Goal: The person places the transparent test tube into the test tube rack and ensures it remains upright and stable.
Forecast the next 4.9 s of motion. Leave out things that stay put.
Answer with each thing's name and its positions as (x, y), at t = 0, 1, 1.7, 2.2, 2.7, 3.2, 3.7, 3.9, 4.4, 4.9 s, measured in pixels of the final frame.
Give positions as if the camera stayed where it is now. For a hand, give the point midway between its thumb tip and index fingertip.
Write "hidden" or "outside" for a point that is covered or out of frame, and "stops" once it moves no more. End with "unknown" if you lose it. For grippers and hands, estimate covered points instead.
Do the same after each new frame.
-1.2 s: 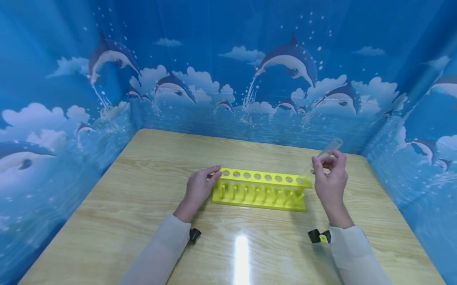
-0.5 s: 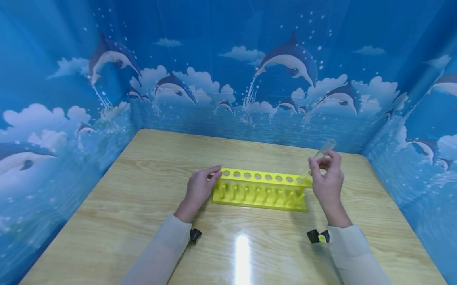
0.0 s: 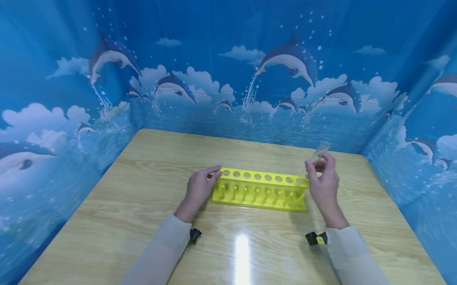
transparent test tube: (313, 166) (312, 169) (310, 172) (309, 173) stops
right hand: (313, 157) (312, 160) (310, 162) (309, 163) (308, 164) (306, 165) (306, 168) (306, 168) (305, 168) (302, 171)

